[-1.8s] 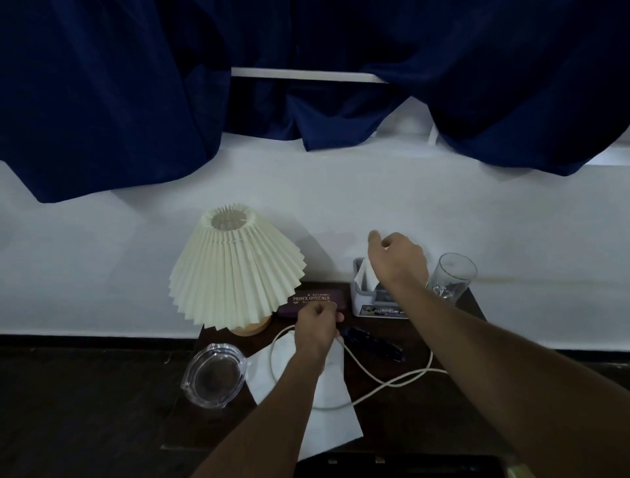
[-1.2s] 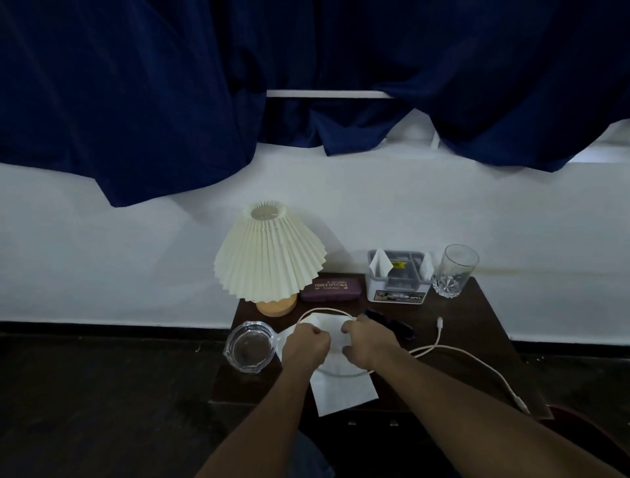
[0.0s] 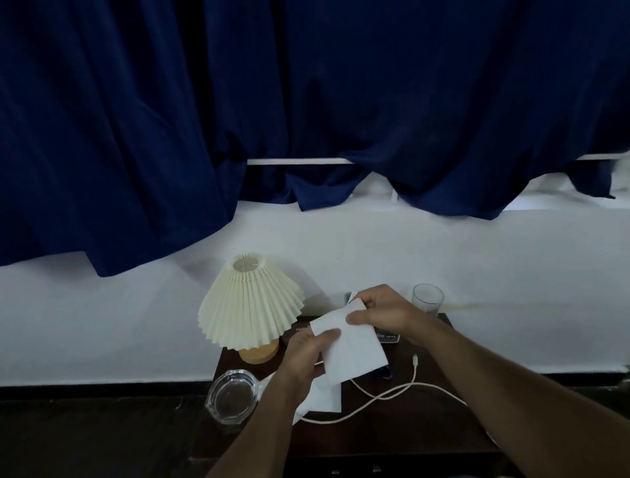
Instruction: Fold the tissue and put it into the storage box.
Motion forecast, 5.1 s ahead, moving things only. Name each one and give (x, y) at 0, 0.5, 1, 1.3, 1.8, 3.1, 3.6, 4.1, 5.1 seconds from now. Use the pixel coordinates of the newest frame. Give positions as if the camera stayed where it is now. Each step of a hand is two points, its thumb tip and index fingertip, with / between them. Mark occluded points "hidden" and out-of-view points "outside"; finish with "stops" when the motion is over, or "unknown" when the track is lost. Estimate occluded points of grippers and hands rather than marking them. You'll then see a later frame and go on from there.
white paper tissue: (349, 343) (362, 336) (373, 320) (381, 310) (388, 272) (369, 276) (371, 280) (369, 286) (366, 293)
left hand: (339, 332)/(341, 328) (344, 321)/(360, 321) (357, 320)/(364, 309) (376, 305)/(374, 306) (349, 286)/(349, 290) (354, 277)/(350, 273) (364, 286)/(366, 284) (359, 291)/(366, 289) (360, 285)/(346, 305)
right hand: (349, 321)/(351, 317) (361, 334)/(356, 319) (379, 317)/(384, 328) (389, 315)/(392, 310) (394, 258)/(392, 254) (381, 262)/(374, 262) (380, 264)/(370, 261) (378, 270)/(370, 269) (371, 284)/(371, 284)

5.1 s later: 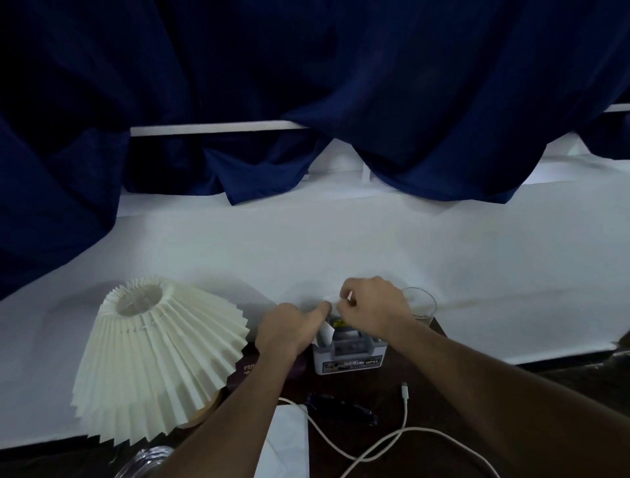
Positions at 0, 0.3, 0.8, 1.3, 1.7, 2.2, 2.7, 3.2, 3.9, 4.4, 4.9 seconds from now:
white paper tissue: (211, 462) (211, 462) (211, 462) (211, 462) (211, 462) (257, 475) (252, 453) (316, 386) (360, 344) (367, 355) (376, 354)
left hand: (327, 302)/(309, 332) (334, 318)/(305, 321) (320, 316)/(311, 317) (315, 286)/(297, 302) (295, 342)/(287, 351) (245, 454)/(245, 462) (227, 435)/(225, 444) (283, 376)/(275, 369) (342, 354)/(339, 340) (320, 368)/(346, 366) (348, 373)/(364, 367)
right hand: (342, 299)/(341, 296) (352, 306)/(349, 305) (356, 308)/(352, 312) (347, 302)/(348, 308) (287, 454)/(286, 434) (247, 477)/(276, 445) (256, 459)/(266, 452) (326, 377)/(331, 376) (392, 347)/(379, 344) (416, 349)/(395, 345) (386, 345)/(384, 321)

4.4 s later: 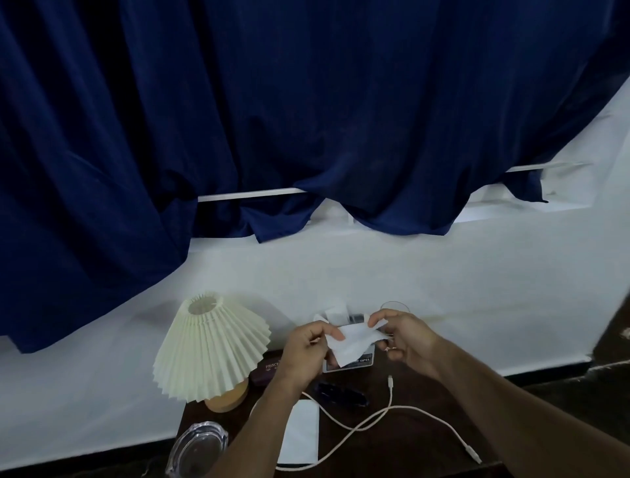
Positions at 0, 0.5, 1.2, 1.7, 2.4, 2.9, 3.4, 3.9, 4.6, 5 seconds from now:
white paper tissue: (354, 341) (362, 341) (348, 293) (346, 313) (341, 328) stops
white paper tissue: (300, 434) (300, 434) (300, 434) (300, 434) (300, 434) (300, 434) (300, 434) (301, 432) (306, 429) (316, 352)
left hand: (321, 345)/(338, 343) (340, 347)/(349, 342) (341, 297)/(336, 310) (342, 314)/(337, 315) (322, 305)/(319, 288) (315, 316)/(314, 304) (289, 399)/(288, 392) (276, 437)/(264, 413) (298, 409)/(263, 394) (302, 351)/(301, 348)
right hand: (385, 333)/(370, 329) (367, 333)/(365, 318) (346, 285)/(343, 282) (342, 300)/(337, 300) (341, 327)/(337, 322) (332, 306)/(340, 301) (329, 394)/(330, 392) (297, 423)/(306, 399) (297, 408)/(297, 403) (311, 350)/(319, 346)

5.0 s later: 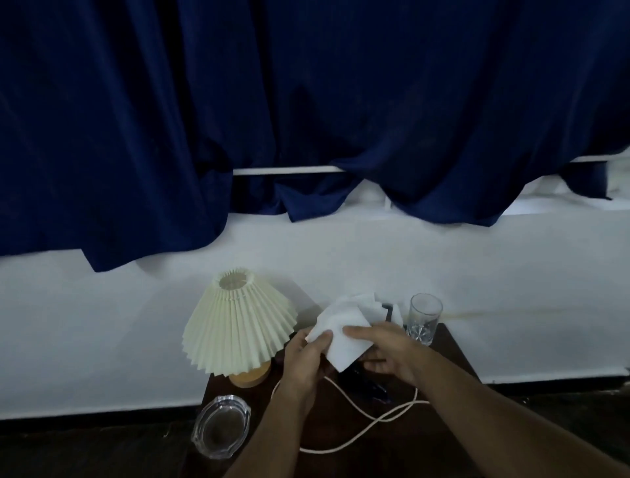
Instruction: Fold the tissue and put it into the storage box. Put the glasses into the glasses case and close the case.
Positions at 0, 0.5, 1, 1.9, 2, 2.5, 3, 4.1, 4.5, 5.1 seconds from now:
white paper tissue: (342, 337) (350, 318) (363, 327) (380, 334) (379, 331) (374, 312) (375, 329) (377, 323) (376, 330) (376, 330)
left hand: (331, 335)/(330, 332) (342, 313)/(348, 312) (351, 325)/(359, 321) (365, 332)/(362, 331) (365, 332)/(359, 325) (350, 324)/(351, 318) (353, 326)/(353, 319) (345, 330)/(346, 320) (348, 346)/(341, 341) (329, 386)/(328, 381)
right hand: (342, 335)/(349, 332) (372, 316)/(367, 315) (386, 322)/(373, 314) (379, 318)/(382, 307) (381, 318)/(380, 310) (376, 294)/(368, 296) (372, 314)/(365, 319) (373, 316)/(366, 294) (384, 319)/(378, 311) (376, 378)/(373, 380)

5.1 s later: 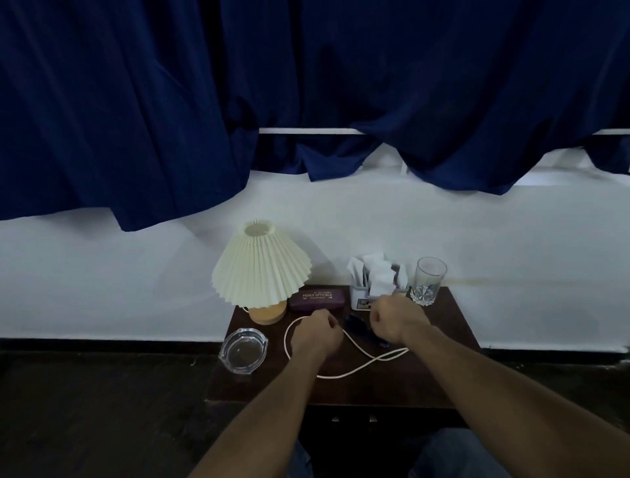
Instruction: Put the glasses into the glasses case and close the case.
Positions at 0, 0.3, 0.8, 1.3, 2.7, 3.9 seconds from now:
maroon glasses case: (316, 299) (316, 299) (305, 298) (313, 289) (334, 337) (331, 339)
left hand: (336, 325)/(335, 322) (324, 326)/(324, 325) (312, 318)/(314, 313) (319, 308)/(311, 302) (322, 364)/(309, 339) (316, 359)/(301, 336)
right hand: (378, 322)/(375, 324) (346, 315)/(341, 308) (314, 308)/(313, 290) (318, 298)/(318, 280) (329, 315)/(332, 320) (382, 326)/(377, 323)

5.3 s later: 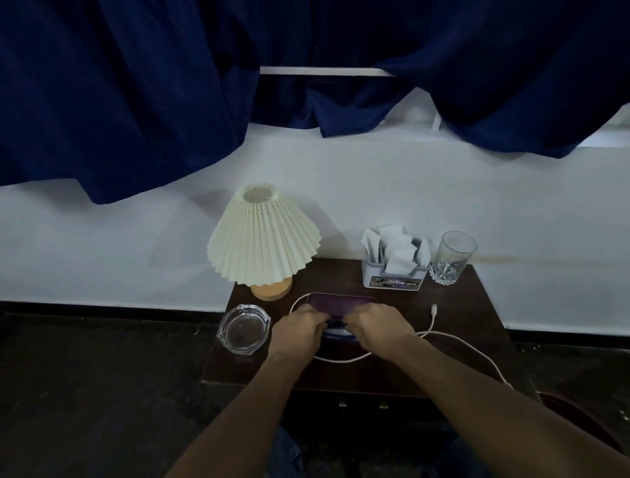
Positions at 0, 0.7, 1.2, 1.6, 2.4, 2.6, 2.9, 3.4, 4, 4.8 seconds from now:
maroon glasses case: (338, 315) (338, 318) (335, 317) (342, 316) (340, 317) (340, 317) (340, 317) (340, 317) (347, 326) (353, 328)
left hand: (324, 319)/(332, 316) (324, 332)/(325, 321) (321, 322)/(316, 321) (332, 320)/(325, 313) (327, 330)/(335, 312) (327, 329)/(335, 316) (329, 330)/(332, 318) (325, 333)/(324, 318) (341, 355)/(329, 306) (343, 337)/(341, 309)
right hand: (349, 324)/(348, 325) (358, 319)/(359, 301) (352, 321)/(358, 314) (354, 327)/(357, 319) (349, 331)/(347, 309) (348, 336)/(348, 316) (346, 341)/(348, 325) (348, 354)/(351, 329) (350, 349)/(359, 299) (367, 360)/(365, 341)

